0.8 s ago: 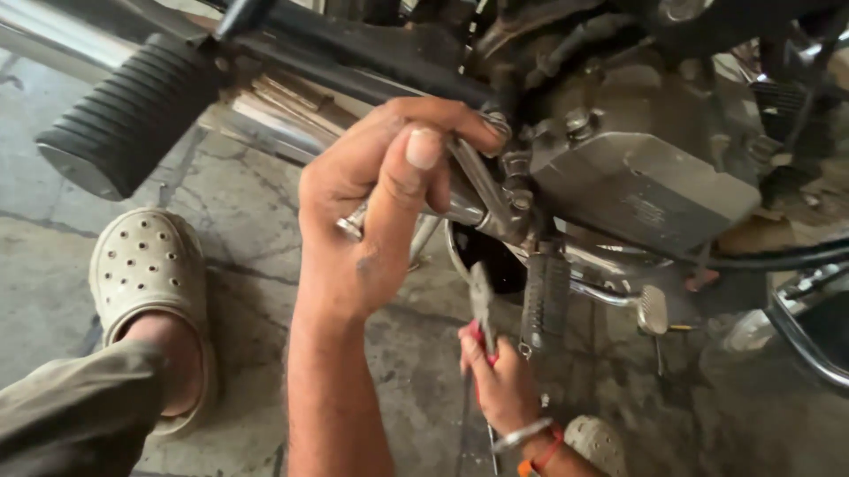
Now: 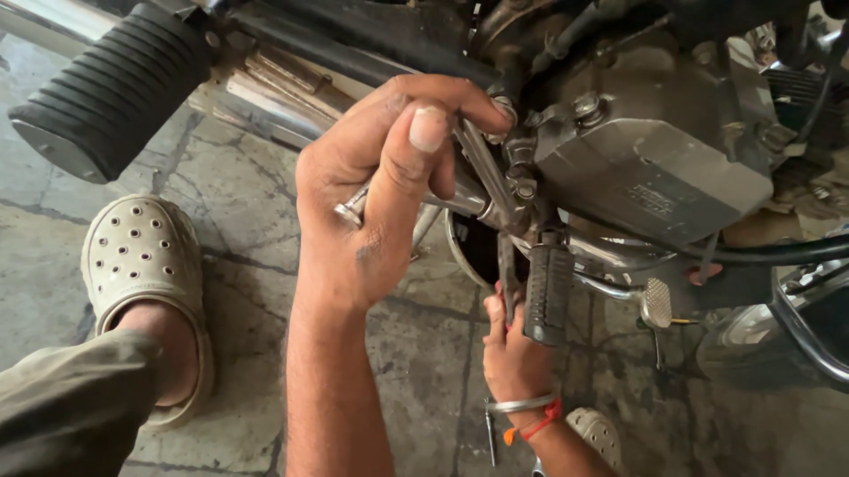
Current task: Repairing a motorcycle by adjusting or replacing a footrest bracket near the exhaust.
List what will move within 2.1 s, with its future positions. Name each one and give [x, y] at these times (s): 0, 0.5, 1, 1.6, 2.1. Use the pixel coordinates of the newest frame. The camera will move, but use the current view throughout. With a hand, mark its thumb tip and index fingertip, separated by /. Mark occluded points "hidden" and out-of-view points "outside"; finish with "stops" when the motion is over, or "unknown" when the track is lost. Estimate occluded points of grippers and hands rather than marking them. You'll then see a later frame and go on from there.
red-handled pliers: [507, 281] [523, 272] [520, 263] [515, 257] [521, 265]
right hand: [494, 301]/[501, 288] [506, 287]/[513, 270] [502, 271]/[503, 256] [493, 260]/[495, 260] [468, 282]/[504, 292]

